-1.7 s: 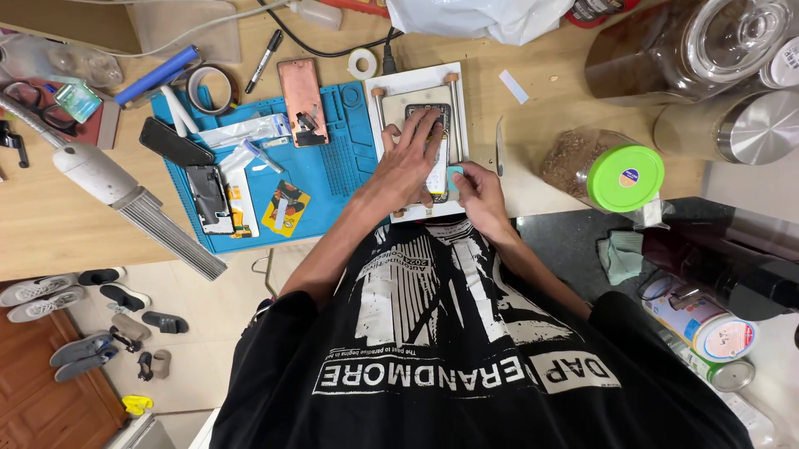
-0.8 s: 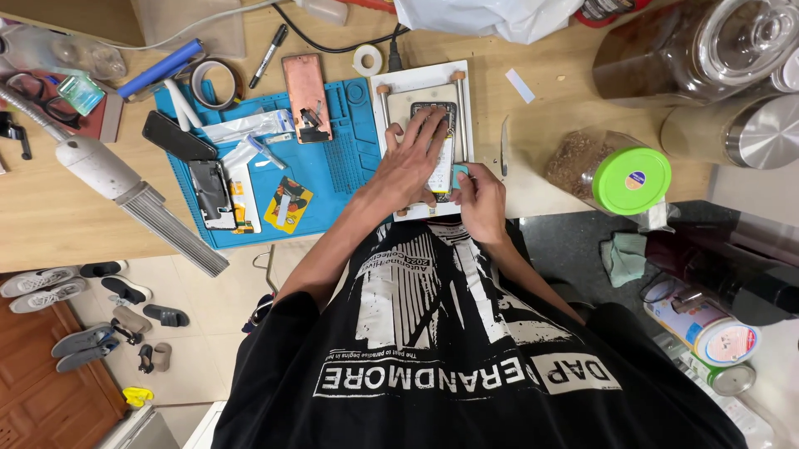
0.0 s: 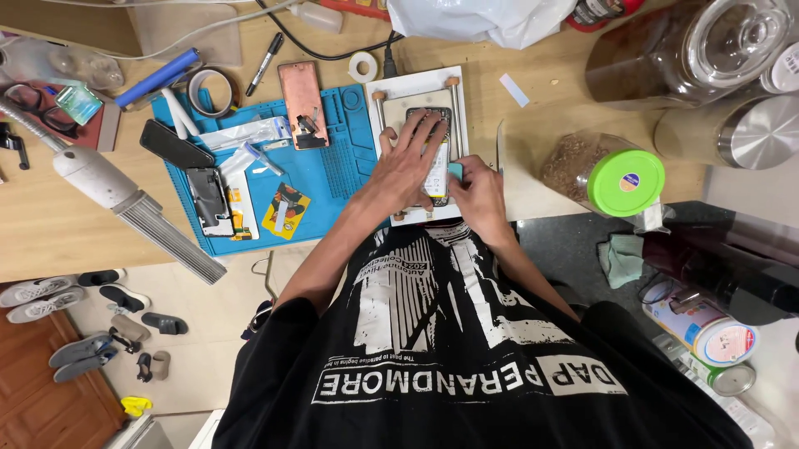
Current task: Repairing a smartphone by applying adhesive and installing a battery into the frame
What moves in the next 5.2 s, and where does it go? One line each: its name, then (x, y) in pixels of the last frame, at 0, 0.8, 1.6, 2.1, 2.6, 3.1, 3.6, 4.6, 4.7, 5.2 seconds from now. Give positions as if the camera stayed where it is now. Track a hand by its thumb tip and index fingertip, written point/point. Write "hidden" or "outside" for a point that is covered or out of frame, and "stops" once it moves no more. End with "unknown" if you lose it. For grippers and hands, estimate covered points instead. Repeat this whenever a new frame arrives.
teal plastic pry pick: (456, 171) (454, 167) (454, 167) (455, 169) (456, 156) (402, 181) (405, 186) (390, 177) stops
left hand: (427, 210)/(444, 127) (428, 211)/(441, 134) (429, 210)/(439, 132) (427, 210)/(440, 131) (417, 205)/(392, 173) (403, 201)/(398, 192) (405, 202)/(396, 197) (414, 200)/(384, 194) (408, 195)/(383, 192) (398, 181)/(385, 185)
right hand: (449, 175)/(450, 169) (451, 173)/(445, 165) (451, 171)/(445, 164) (450, 173)/(450, 168) (463, 150)/(452, 150) (418, 159)/(402, 175) (420, 161)/(404, 180) (400, 177)/(385, 158) (399, 179)/(384, 156) (384, 155)/(384, 150)

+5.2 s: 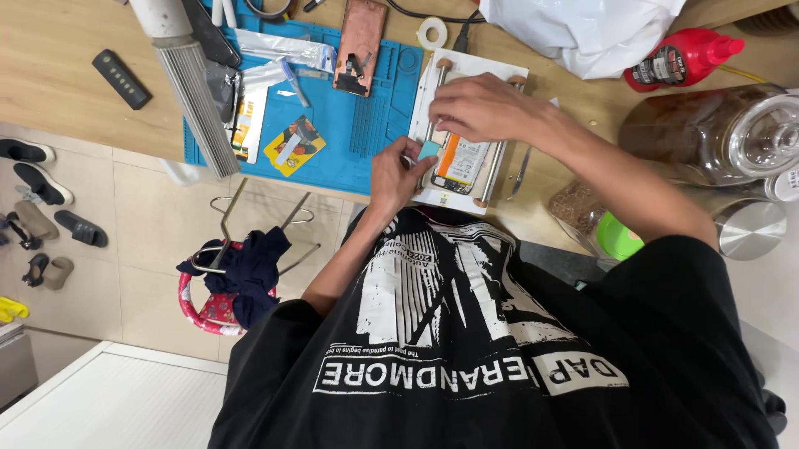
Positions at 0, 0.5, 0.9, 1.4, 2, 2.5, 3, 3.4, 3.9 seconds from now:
teal plastic pry pick: (429, 151) (427, 152) (425, 150) (438, 132) (444, 127) (447, 128) (447, 130) (440, 126) (435, 125)
left hand: (436, 158)/(421, 157) (437, 160)/(417, 155) (433, 158)/(419, 151) (442, 134)/(436, 138) (447, 131)/(441, 133) (447, 133)/(441, 133) (447, 131)/(445, 135) (444, 131)/(432, 127) (443, 132)/(429, 132)
right hand: (438, 125)/(439, 120) (466, 148)/(467, 144) (438, 170)/(475, 140) (446, 173)/(481, 144) (453, 170)/(485, 144) (455, 171)/(487, 144) (456, 171)/(488, 144) (470, 165)/(493, 142) (445, 126)/(432, 118)

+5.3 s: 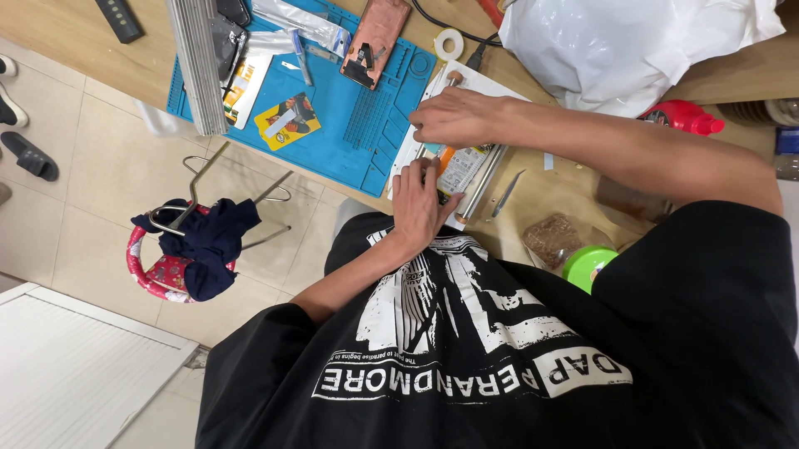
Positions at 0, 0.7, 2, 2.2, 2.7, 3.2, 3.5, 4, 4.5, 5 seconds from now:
teal plastic pry pick: (433, 147) (434, 145) (433, 146) (432, 150) (433, 147) (433, 147) (432, 144) (439, 129) (435, 138) (434, 136)
left hand: (458, 197)/(437, 162) (458, 197)/(435, 161) (458, 199)/(436, 164) (458, 198)/(436, 164) (458, 197)/(436, 160) (458, 196)/(435, 158) (458, 194)/(436, 158) (436, 144)/(426, 134) stops
right hand: (448, 130)/(434, 135) (439, 133)/(433, 139) (444, 136)/(435, 138) (438, 139)/(433, 139) (439, 138)/(439, 137) (437, 139)/(438, 138) (444, 130)/(440, 128) (435, 142)/(438, 101) (450, 115)/(457, 87) (452, 137)/(452, 128)

